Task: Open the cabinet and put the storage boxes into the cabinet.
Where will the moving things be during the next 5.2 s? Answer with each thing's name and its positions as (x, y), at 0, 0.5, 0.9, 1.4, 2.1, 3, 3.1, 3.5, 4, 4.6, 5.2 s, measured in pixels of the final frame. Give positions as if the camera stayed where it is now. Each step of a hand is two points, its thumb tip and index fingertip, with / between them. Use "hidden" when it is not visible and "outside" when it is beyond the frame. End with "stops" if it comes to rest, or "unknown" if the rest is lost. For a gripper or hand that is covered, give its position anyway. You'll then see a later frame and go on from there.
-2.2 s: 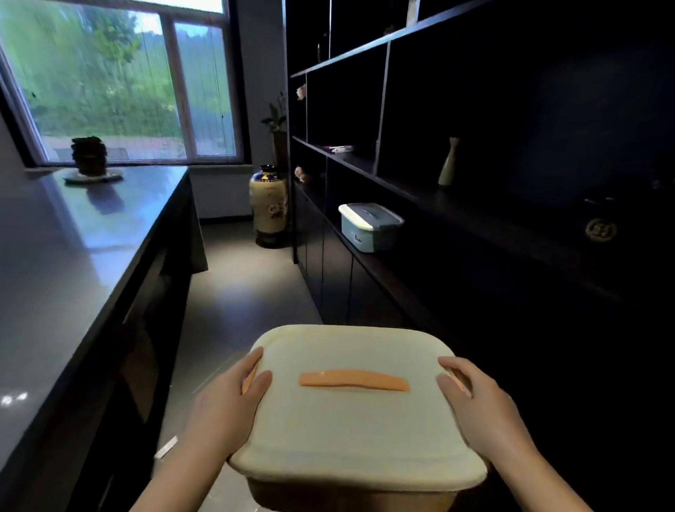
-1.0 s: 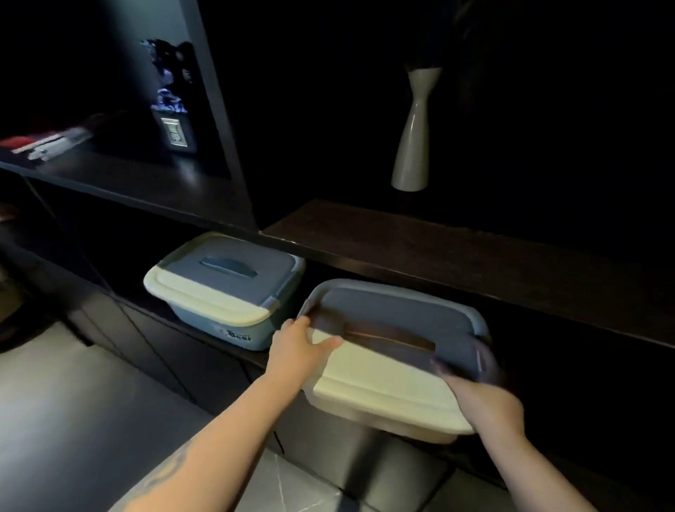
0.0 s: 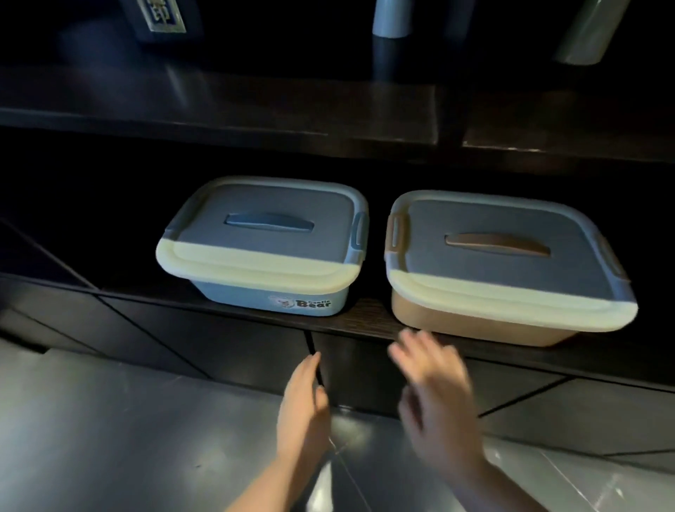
dark cabinet door: (422, 382) (444, 394) (450, 401) (471, 457) (523, 505) (530, 432) stops
dark cabinet door: (227, 348) (227, 348) (227, 348) (227, 348) (227, 348) (234, 347) (234, 346) (201, 383) (163, 388) (159, 356) (159, 356)
left hand: (318, 388)/(321, 349) (301, 376)/(318, 339) (296, 408)/(309, 386) outside outside (293, 353)/(284, 322) (296, 356)/(285, 325) (197, 486)/(184, 454) outside (31, 455)/(34, 417) (201, 232)/(197, 231)
right hand: (405, 394)/(392, 345) (306, 383)/(323, 344) (301, 403)/(311, 378) outside outside (312, 336)/(319, 334) (315, 340)/(312, 340) (220, 494)/(219, 480) outside (64, 495)/(64, 438) (323, 244)/(343, 221)

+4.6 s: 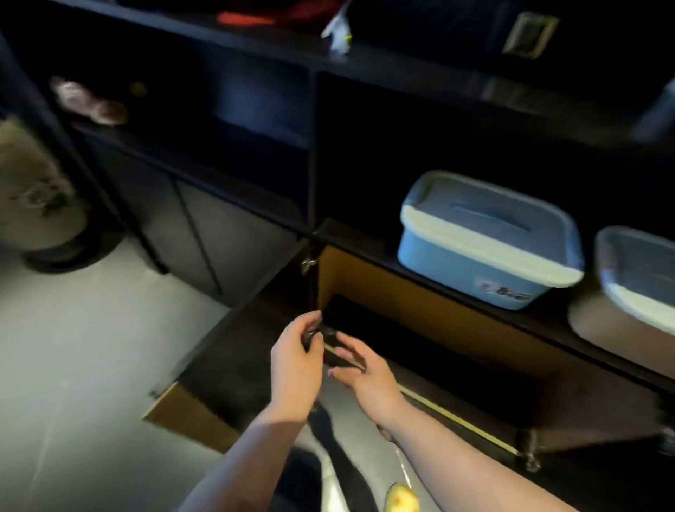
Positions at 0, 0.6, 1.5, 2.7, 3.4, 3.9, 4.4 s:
orange storage box with cream lid: (631, 296) (631, 296) (631, 296) (631, 296) (631, 296) outside outside
blue storage box with cream lid: (487, 241) (476, 238) (397, 348) (383, 347) (392, 351) stops
left hand: (319, 336)/(320, 310) (428, 212)/(413, 211) (337, 330)/(328, 295) (357, 348)/(355, 333) (455, 320)/(463, 308) (644, 292)/(612, 277) (619, 279)/(585, 276)
right hand: (334, 372)/(333, 333) (530, 249)/(542, 235) (456, 376)/(468, 354) (401, 362)/(418, 356) (480, 340)/(491, 325) outside outside

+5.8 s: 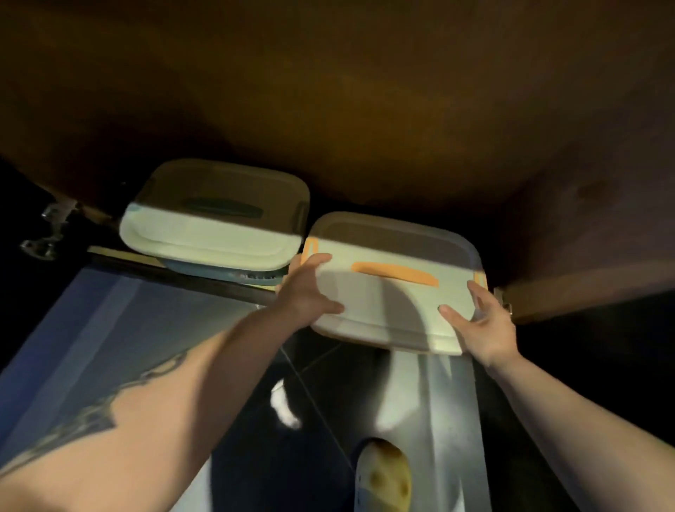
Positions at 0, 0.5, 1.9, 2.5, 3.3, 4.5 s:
orange storage box with cream lid: (392, 283) (402, 246) (393, 237) stops
left hand: (347, 310)/(333, 258) (347, 277)/(338, 252) unknown
right hand: (440, 314)/(469, 291) (439, 289)/(455, 278) unknown

